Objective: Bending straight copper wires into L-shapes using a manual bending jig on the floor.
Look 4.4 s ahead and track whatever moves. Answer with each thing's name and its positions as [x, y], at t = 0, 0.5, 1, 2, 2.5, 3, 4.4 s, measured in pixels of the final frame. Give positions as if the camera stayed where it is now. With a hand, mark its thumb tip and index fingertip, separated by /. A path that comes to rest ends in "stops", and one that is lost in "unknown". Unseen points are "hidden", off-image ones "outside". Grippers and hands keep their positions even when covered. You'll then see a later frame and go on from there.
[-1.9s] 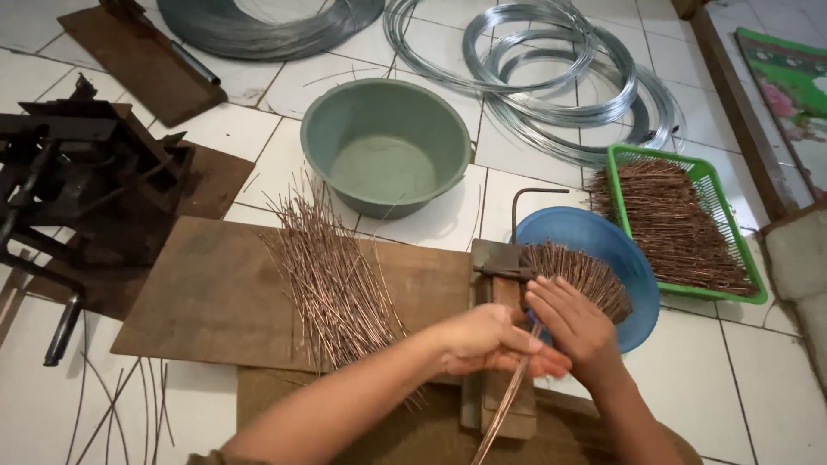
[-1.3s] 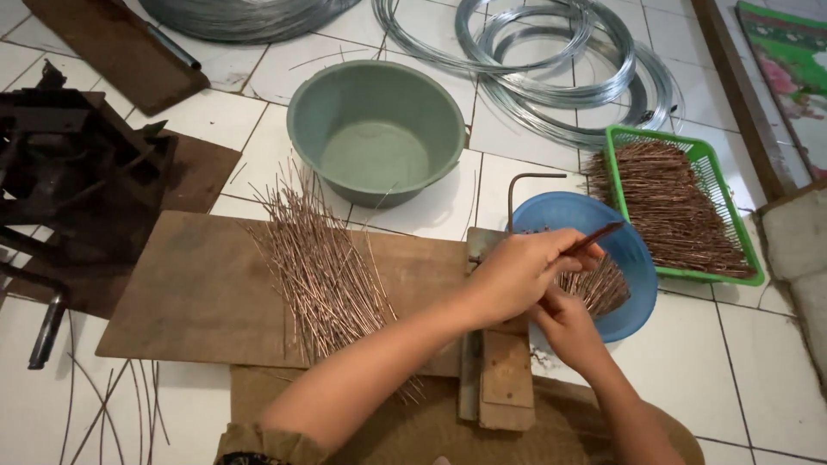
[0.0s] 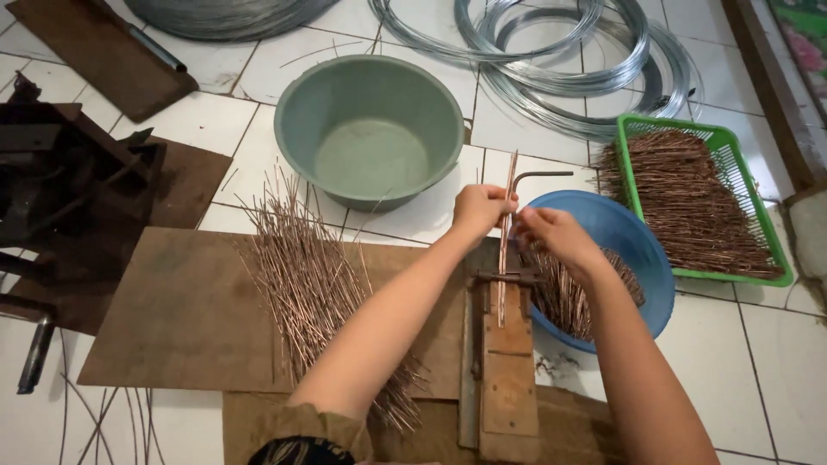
bent metal jig lever: [518, 181] [518, 181] [518, 181] [571, 163] hidden hidden [525, 199]
small bunch of copper wires: [507, 235] [509, 252] [513, 244] [509, 288] [516, 343] stops
left hand: [515, 203]/[513, 195] [518, 224]/[517, 211] [513, 310]/[469, 277] [506, 300]/[469, 269] [520, 301]/[473, 270] [515, 302]/[466, 267] [516, 301]/[525, 267]
right hand: [518, 210]/[513, 221] [510, 207]/[510, 199] [513, 211]/[509, 204] [585, 114]/[652, 96] unknown

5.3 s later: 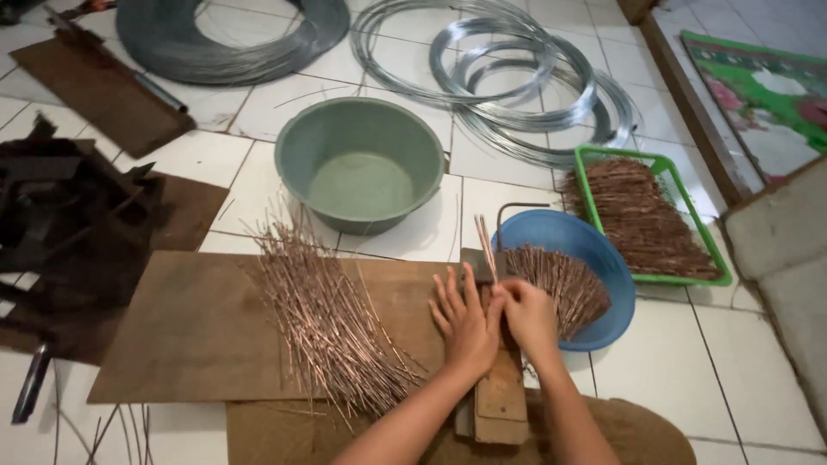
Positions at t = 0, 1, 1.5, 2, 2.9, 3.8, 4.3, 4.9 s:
small bunch of copper wires: hidden hidden hidden hidden [366, 257] [520, 241] [482, 242] [503, 247]
left hand: [503, 298]/[467, 265] [499, 299]/[464, 270] [502, 303]/[471, 265] [503, 303]/[473, 267] [512, 310]/[482, 269] [524, 272]/[533, 236] [494, 251]/[498, 239] [514, 279]/[517, 258]
right hand: [497, 291]/[497, 288] [374, 281]/[378, 283] [367, 251]/[363, 266] [363, 314]/[376, 313] [381, 269]/[371, 271] [510, 303]/[504, 290] [512, 301]/[500, 295] [511, 312]/[506, 298]

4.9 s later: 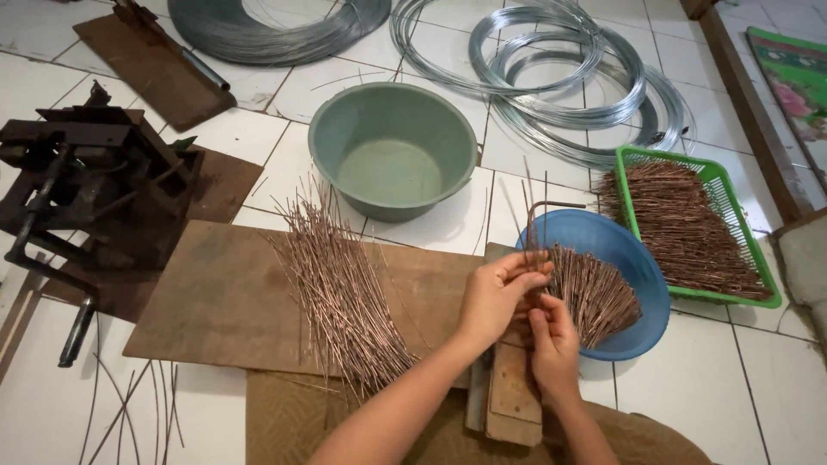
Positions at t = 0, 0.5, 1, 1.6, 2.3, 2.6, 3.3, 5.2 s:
small bunch of copper wires: [535, 245] [532, 264] [575, 191] [539, 192] [528, 229] [525, 255] [523, 246] [515, 323]
left hand: [544, 279]/[549, 257] [543, 277]/[549, 269] [580, 224]/[572, 190] [550, 190]/[547, 179] [532, 220]/[531, 214] [530, 249]/[525, 240] [525, 299]/[487, 272] [521, 290]/[484, 265]
right hand: [536, 313]/[532, 298] [549, 314]/[526, 316] [540, 248]/[542, 242] [527, 222]/[528, 220] [521, 240]/[522, 243] [534, 209]/[531, 215] [524, 216]/[521, 219] unknown

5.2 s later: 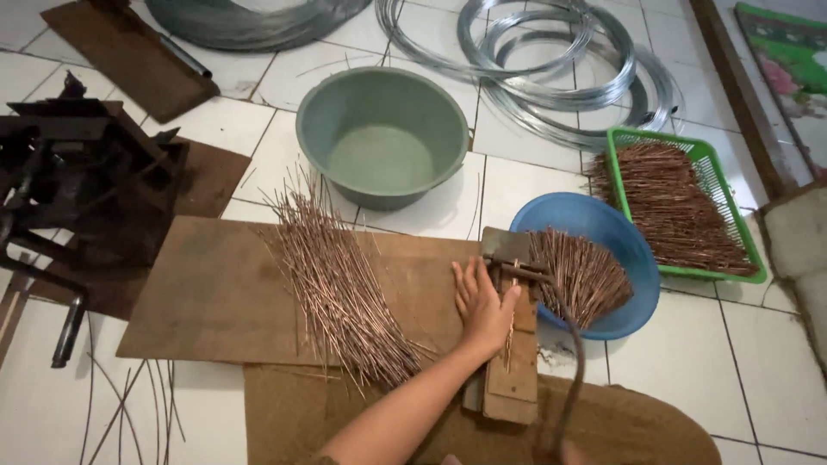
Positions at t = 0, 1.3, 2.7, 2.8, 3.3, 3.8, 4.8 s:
small bunch of copper wires: [512, 320] [514, 314] [523, 245] [525, 232] [577, 279] hidden hidden
left hand: [517, 287]/[479, 260] [521, 290]/[509, 282] [504, 292]/[504, 278] [502, 292]/[505, 277] [500, 286]/[502, 266] [505, 287]/[510, 272] [507, 291]/[512, 272]

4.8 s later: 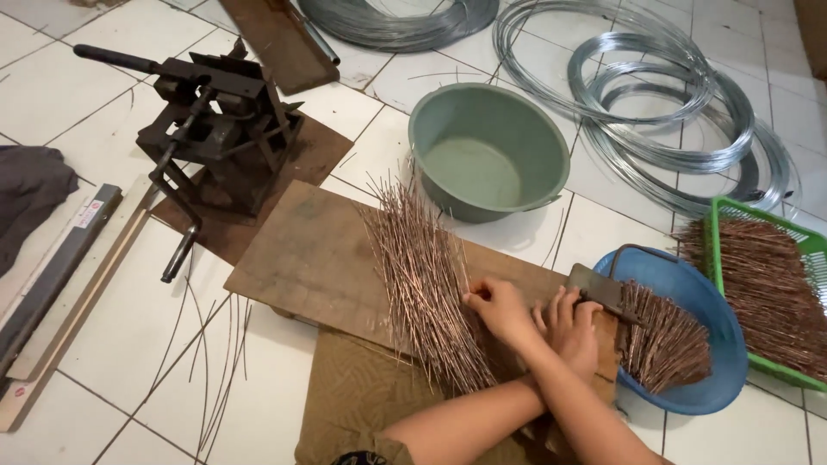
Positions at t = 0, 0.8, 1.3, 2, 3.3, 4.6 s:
small bunch of copper wires: [465, 287] [683, 257] [679, 297] [661, 274] [692, 288] [608, 291]
left hand: [587, 327]/[598, 310] [569, 316]/[570, 298] [669, 303]/[686, 282] [659, 307]/[671, 299] [707, 289]/[708, 281] [622, 286]/[612, 271]
right hand: [465, 295]/[468, 298] [659, 268]/[661, 267] [627, 335]/[629, 327] [610, 342]/[603, 334] [638, 313]/[640, 306] [623, 259]/[622, 255]

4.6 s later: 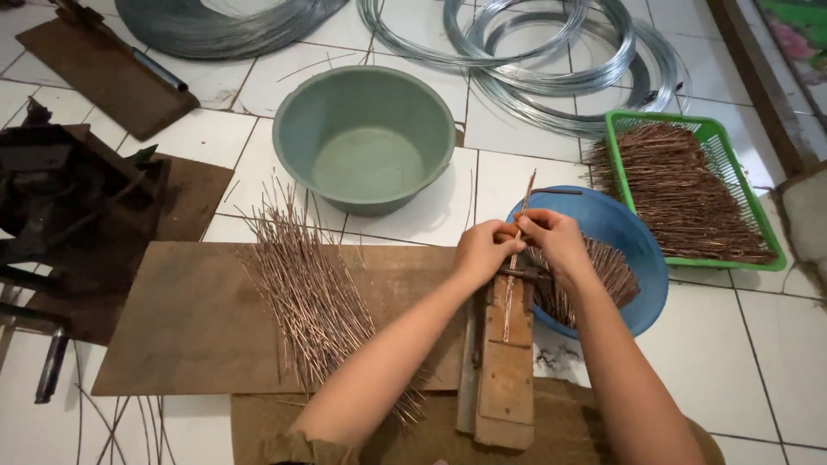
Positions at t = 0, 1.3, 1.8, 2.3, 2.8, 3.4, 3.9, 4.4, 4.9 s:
bent metal jig lever: [529, 196] [576, 169] [594, 266] [609, 342] [548, 180] [524, 211] stops
small bunch of copper wires: [514, 254] [514, 282] [509, 339] [511, 337] [507, 336] [506, 330] [522, 321] [512, 257] [583, 292]
left hand: [524, 247]/[514, 233] [510, 295]/[471, 263] [520, 293]/[474, 264] [516, 294]/[470, 263] [513, 301]/[473, 252] [509, 299]/[512, 269] [520, 301]/[519, 277] [503, 295]/[480, 258] [501, 292]/[480, 253]
right hand: [518, 219]/[520, 213] [596, 126]/[669, 113] unknown

